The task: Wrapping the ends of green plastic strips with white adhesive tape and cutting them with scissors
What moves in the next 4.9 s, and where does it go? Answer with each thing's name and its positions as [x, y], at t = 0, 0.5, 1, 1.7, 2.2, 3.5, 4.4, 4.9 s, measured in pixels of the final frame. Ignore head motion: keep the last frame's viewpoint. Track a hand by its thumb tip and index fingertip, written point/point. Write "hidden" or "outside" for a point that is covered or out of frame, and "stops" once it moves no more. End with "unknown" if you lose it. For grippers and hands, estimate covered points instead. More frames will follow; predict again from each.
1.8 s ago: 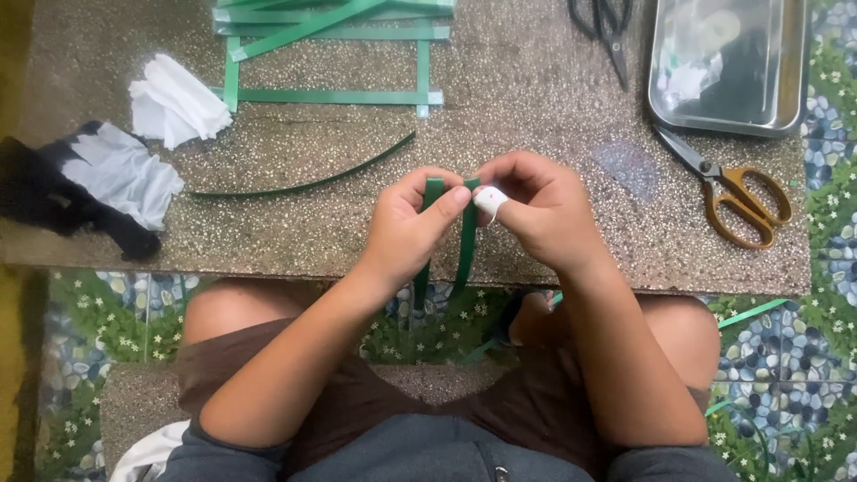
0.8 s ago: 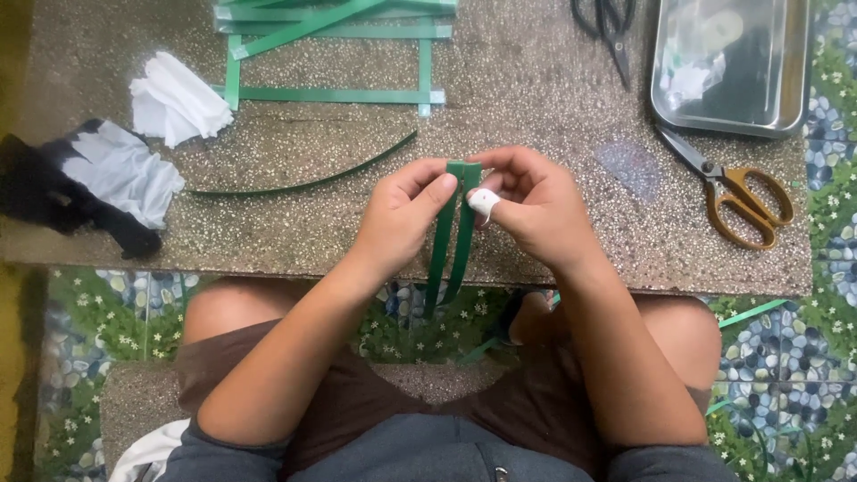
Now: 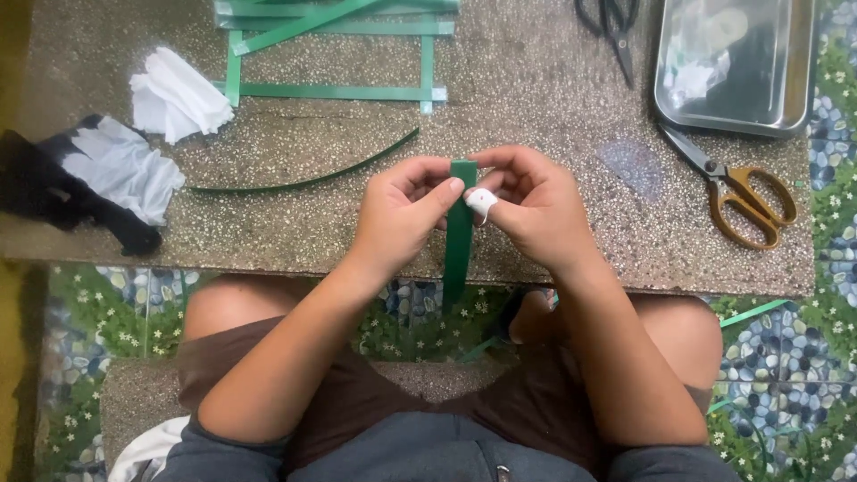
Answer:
green plastic strip: [454, 236] [452, 237] [455, 237] [453, 235] [425, 247] [408, 224] [413, 154] [413, 154]
green plastic strip: [465, 236] [466, 235] [467, 237] [471, 235] [484, 229] [709, 238] [481, 117] [459, 116]
left hand: [459, 181]/[463, 168] [458, 182]/[462, 168] [460, 183]/[463, 170] [454, 178]/[462, 168] [427, 170]/[442, 175] [519, 241]/[554, 230] [465, 191]/[489, 167] [461, 195]/[478, 143]
right hand: [473, 202]/[471, 158] [477, 202]/[476, 156] [479, 203]/[476, 155] [479, 200]/[478, 155] [485, 185]/[474, 166] outside/[821, 248] [621, 163]/[648, 127] [626, 175]/[649, 143]

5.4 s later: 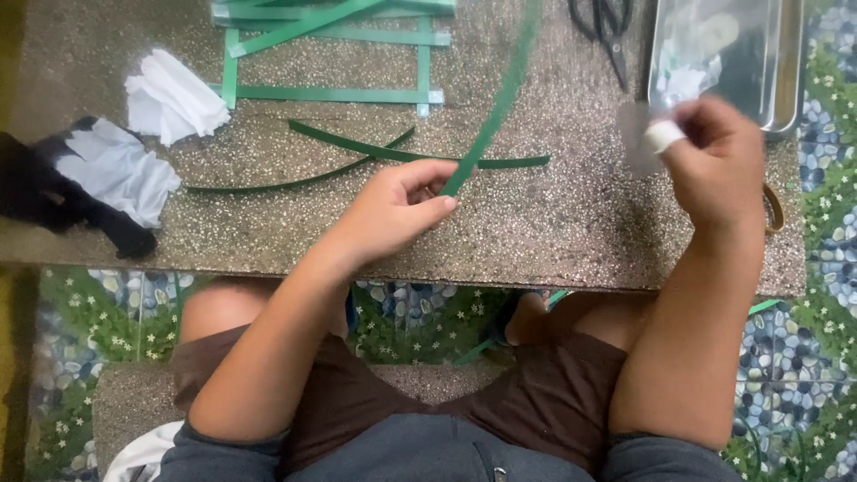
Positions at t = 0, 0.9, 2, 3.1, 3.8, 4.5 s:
green plastic strip: [498, 114] [520, 145] [464, 106] [473, 108] [486, 108] [478, 116]
clear plastic protractor: [637, 138] [504, 166] [484, 168] [485, 176] [494, 179] [480, 185]
left hand: [452, 204]/[474, 178] [495, 230]/[509, 203] [457, 173]/[465, 150] [471, 196]/[476, 158] [474, 206]/[475, 163] [465, 185]/[473, 147]
right hand: [657, 136]/[659, 135] [530, 157]/[526, 154] [486, 182]/[494, 162] [480, 188]/[484, 168] [482, 188]/[482, 182] [474, 195]/[472, 193]

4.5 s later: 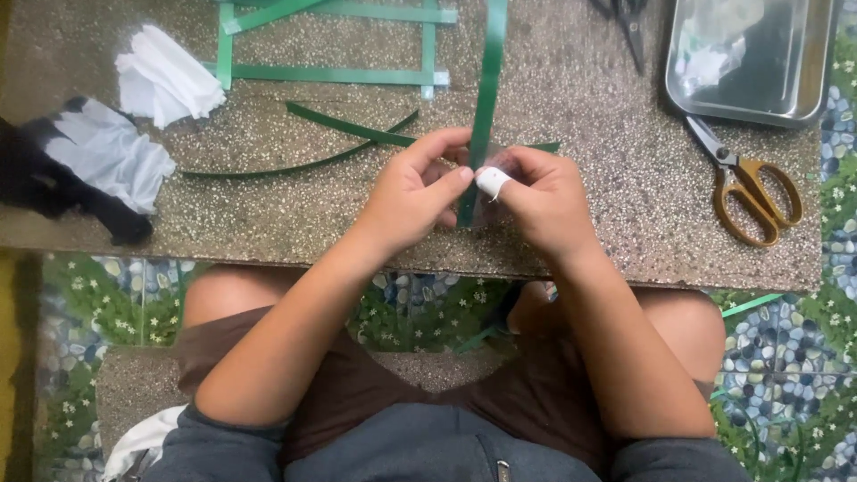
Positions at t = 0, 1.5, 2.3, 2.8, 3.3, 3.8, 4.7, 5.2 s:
green plastic strip: [486, 100] [472, 95] [468, 95] [450, 93] [517, 120] [532, 118] [530, 118] [505, 129]
clear plastic protractor: [487, 174] [481, 173] [474, 176] [475, 175] [532, 148] [535, 155] [533, 154] [509, 171]
left hand: [471, 174]/[480, 133] [463, 154]/[470, 148] [453, 152]/[459, 158] [444, 150]/[450, 156] [481, 190]/[485, 192] [487, 197]/[490, 201] [488, 201]/[490, 204] [484, 141]/[496, 119]
right hand: [480, 184]/[478, 182] [471, 185]/[474, 187] [462, 189]/[464, 191] [468, 184]/[465, 186] [533, 131]/[533, 120] [524, 134]/[528, 129] [522, 138]/[528, 137] [499, 166]/[502, 160]

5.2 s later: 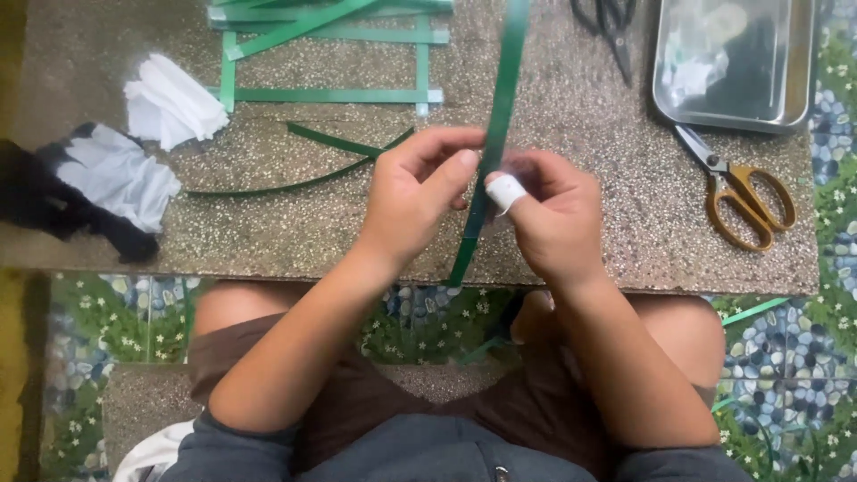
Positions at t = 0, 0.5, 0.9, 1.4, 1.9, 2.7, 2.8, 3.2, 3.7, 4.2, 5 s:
green plastic strip: [495, 141] [474, 139] [468, 137] [464, 137] [443, 138] [507, 168] [506, 168] [507, 176] [527, 177] [530, 176] [443, 176]
clear plastic protractor: [501, 181] [485, 186] [480, 187] [477, 190] [475, 195] [531, 167] [529, 166] [531, 164] [554, 156] [567, 153] [636, 132]
left hand: [475, 153]/[486, 132] [458, 161]/[468, 162] [452, 164]/[462, 168] [449, 164]/[452, 173] [431, 162]/[429, 171] [479, 213]/[480, 222] [479, 214]/[479, 223] [484, 216]/[484, 223] [498, 230]/[501, 227] [499, 229]/[507, 235] [405, 193]/[404, 182]
right hand: [490, 177]/[494, 170] [472, 195]/[475, 189] [468, 197]/[468, 191] [463, 200]/[464, 195] [469, 194]/[465, 183] [524, 148]/[526, 140] [522, 149]/[525, 140] [523, 150]/[528, 145] [553, 132]/[559, 131] [569, 120]/[576, 117] [640, 129]/[653, 85]

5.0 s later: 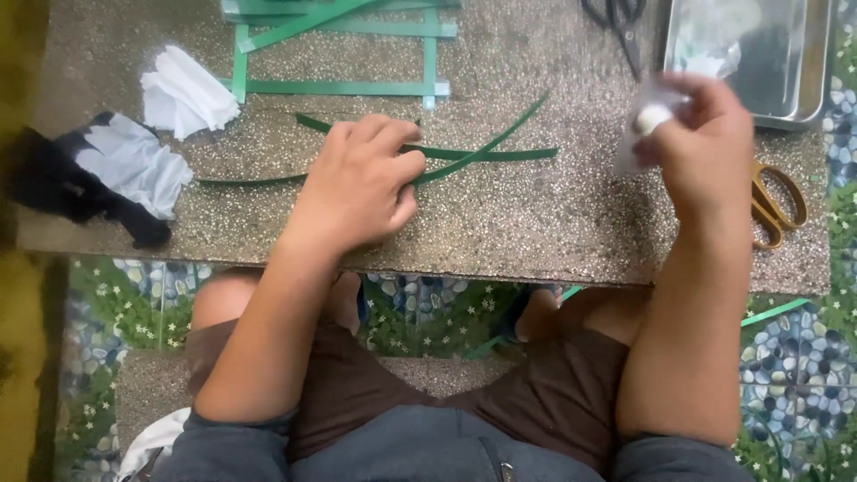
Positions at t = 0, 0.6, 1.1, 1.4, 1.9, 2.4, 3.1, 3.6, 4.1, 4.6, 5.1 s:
green plastic strip: [295, 178] [316, 151] [273, 146] [349, 147] [366, 162] [325, 170] [252, 125] [290, 76] [435, 128] [444, 135] [437, 112]
green plastic strip: [435, 154] [431, 178] [423, 175] [412, 190] [412, 175] [433, 179] [261, 128] [294, 77] [435, 129] [445, 135] [437, 112]
green plastic strip: [449, 169] [456, 166] [417, 167] [392, 163] [392, 161] [432, 179] [251, 124] [289, 76] [434, 128] [443, 135] [435, 113]
left hand: [410, 186]/[409, 175] [385, 180]/[415, 178] [349, 190]/[360, 183] [325, 178]/[338, 169] [365, 183]/[370, 159] [420, 188]/[416, 186] [310, 152]/[334, 124] [301, 90]/[333, 92] [454, 155]/[464, 144] [456, 162]/[463, 158] [414, 141]/[452, 156]
right hand: [646, 124]/[660, 80] [565, 156]/[563, 105] [539, 207]/[535, 181] [543, 185]/[529, 175] [538, 174]/[531, 140] [528, 170]/[518, 148] [528, 149]/[525, 111] [458, 197]/[447, 162] [437, 221]/[424, 182] [429, 218]/[436, 203] [432, 212]/[436, 201]

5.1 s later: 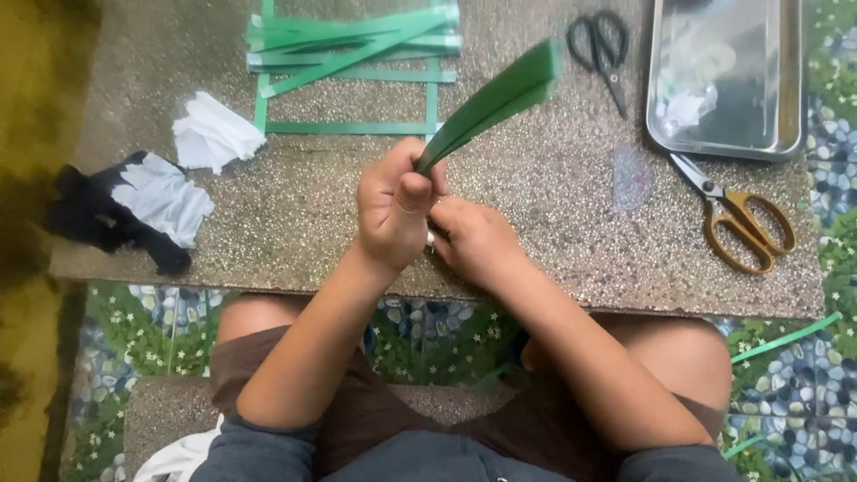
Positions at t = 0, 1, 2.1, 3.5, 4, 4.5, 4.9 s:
green plastic strip: [435, 150] [392, 112] [434, 158] hidden hidden hidden hidden
green plastic strip: [435, 150] [392, 112] [451, 156] hidden hidden hidden hidden
green plastic strip: [435, 150] [392, 112] [474, 155] hidden hidden hidden hidden
left hand: [414, 176]/[449, 188] [402, 119]/[434, 112] [445, 169]/[467, 166] [466, 191]/[474, 175] [473, 220]/[478, 180] stops
right hand: [434, 239]/[438, 230] [436, 250]/[436, 240] [482, 223]/[474, 216] [474, 226]/[476, 226] [494, 209]/[489, 201] [489, 206]/[485, 198] [489, 206]/[482, 197]

